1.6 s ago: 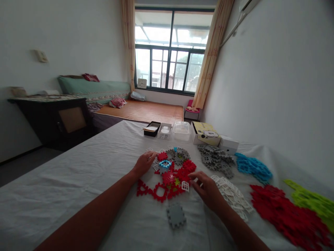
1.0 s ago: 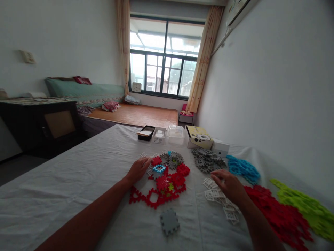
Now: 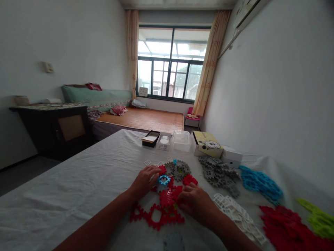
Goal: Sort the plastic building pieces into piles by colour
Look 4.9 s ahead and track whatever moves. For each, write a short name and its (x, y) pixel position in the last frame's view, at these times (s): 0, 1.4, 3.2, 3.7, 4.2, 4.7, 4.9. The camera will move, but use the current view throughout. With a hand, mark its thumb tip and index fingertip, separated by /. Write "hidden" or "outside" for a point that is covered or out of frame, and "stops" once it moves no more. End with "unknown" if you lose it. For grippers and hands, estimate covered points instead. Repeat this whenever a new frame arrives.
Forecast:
red open frame piece: (178, 193) (188, 208) (304, 227) hidden hidden hidden hidden
red square tile: (190, 181) (190, 181) (190, 181) (190, 180) (237, 185) hidden hidden
right hand: (181, 205)/(179, 203) (188, 225)/(182, 205) (323, 232)/(303, 223) (195, 186)/(193, 178) (235, 193)/(235, 185) (201, 192)/(198, 183) (186, 187)/(182, 179)

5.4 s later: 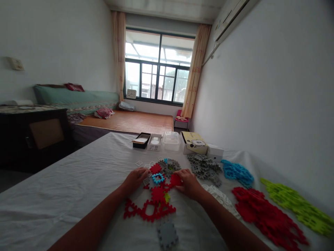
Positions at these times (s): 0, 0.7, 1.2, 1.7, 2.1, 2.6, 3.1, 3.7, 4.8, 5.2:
small white lattice piece: hidden (181, 178) (181, 179) (200, 178) hidden hidden hidden hidden hidden hidden
red square tile with window holes: hidden (180, 180) (180, 180) (180, 180) (180, 180) (208, 174) hidden hidden hidden hidden
blue square frame: (158, 178) (158, 178) (158, 178) (158, 178) (158, 178) (158, 178) (158, 178) (158, 178) (158, 178) (167, 190)
left hand: (148, 172)/(151, 174) (140, 158)/(139, 150) (148, 170)/(151, 167) (149, 172)/(152, 168) (150, 173)/(153, 171) (150, 174)/(154, 172) (149, 173)/(153, 172) (147, 173)/(152, 171) (148, 173)/(152, 170) (153, 177)/(155, 180)
right hand: (177, 186)/(174, 173) (214, 185)/(211, 180) (179, 182)/(178, 177) (201, 179)/(198, 179) (190, 178)/(187, 175) (212, 173)/(209, 171) (223, 183)/(219, 179) (160, 198)/(155, 190) unknown

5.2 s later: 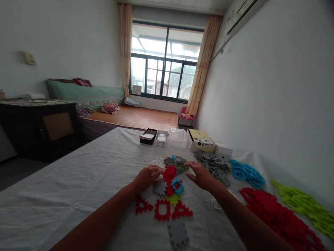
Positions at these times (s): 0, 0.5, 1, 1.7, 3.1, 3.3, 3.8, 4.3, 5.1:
grey toothed piece: (180, 165) (177, 173) (205, 160) hidden hidden hidden hidden hidden hidden
small grey frame piece: hidden hidden (190, 170) (210, 155) hidden hidden hidden hidden hidden
grey open frame piece: hidden (169, 165) (169, 165) (169, 165) (169, 165) (175, 172) (177, 181) (177, 183) (222, 164)
blue square frame: (177, 186) (177, 205) stops
right hand: (187, 174)/(185, 167) (176, 181)/(175, 173) (203, 157)/(204, 153) (206, 150)/(206, 147) (180, 171)/(178, 171) (181, 177)/(178, 173) (179, 186)/(177, 178) (182, 181)/(180, 176) (221, 163)/(221, 163)

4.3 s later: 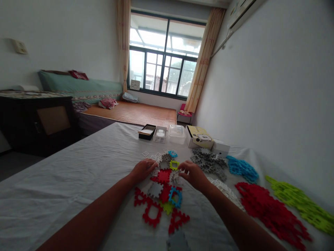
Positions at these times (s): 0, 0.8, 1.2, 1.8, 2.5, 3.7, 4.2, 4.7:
grey open frame piece: (175, 177) (219, 160) hidden hidden hidden hidden hidden hidden
lime green square frame: (174, 165) (174, 165) (174, 165) (174, 165) (174, 165) (289, 186) hidden hidden
white lattice piece: (178, 177) (178, 177) (178, 177) (201, 177) hidden hidden hidden hidden
right hand: (180, 176)/(178, 170) (218, 159)/(218, 159) (187, 183)/(179, 178) (198, 178)/(193, 177) (203, 171)/(200, 172) (286, 184)/(283, 184) (212, 171)/(207, 167) (163, 168)/(164, 168)

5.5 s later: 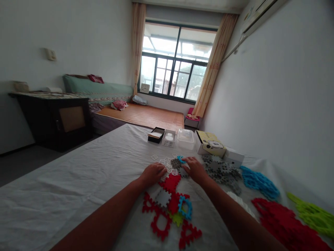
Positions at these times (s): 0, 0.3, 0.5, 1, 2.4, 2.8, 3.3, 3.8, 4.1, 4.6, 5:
grey toothed tile: (177, 164) (175, 164) (184, 163) (214, 157) hidden hidden hidden hidden hidden hidden hidden
grey toothed tile: (183, 172) (183, 172) (183, 172) (183, 172) (179, 165) (181, 168) (201, 159) hidden hidden hidden hidden
left hand: (167, 169)/(166, 175) (167, 169)/(166, 175) (167, 169)/(166, 175) (167, 169)/(166, 175) (167, 170)/(166, 175) (167, 169)/(166, 174) (167, 169)/(166, 174) (164, 166)/(166, 170) (165, 166)/(166, 170) (164, 165)/(165, 169) (154, 161)/(158, 157)
right hand: (184, 165)/(182, 161) (172, 166)/(175, 166) (182, 159)/(183, 161) (212, 152)/(210, 151) (181, 169)/(179, 168) (182, 173)/(181, 170) (200, 162)/(201, 157) (176, 175)/(172, 172) (183, 172)/(180, 171) (206, 178)/(201, 175) (170, 157)/(172, 152)

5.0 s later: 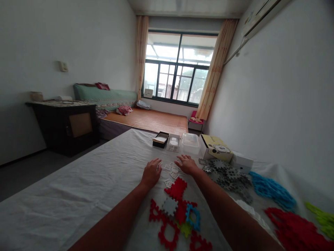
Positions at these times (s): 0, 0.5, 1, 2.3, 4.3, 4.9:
blue arched frame piece: (194, 167) (194, 167) (194, 167) (195, 191) (183, 204) (183, 204)
bunch of white lattice pieces: (172, 169) (167, 174) (163, 166) (181, 176) (181, 176) (175, 178)
left hand: (160, 167)/(163, 162) (158, 171)/(165, 165) (156, 168)/(163, 162) (170, 169)/(170, 178) stops
right hand: (176, 162)/(177, 157) (168, 181)/(166, 174) (168, 168)/(164, 166) (194, 193)/(190, 187) unknown

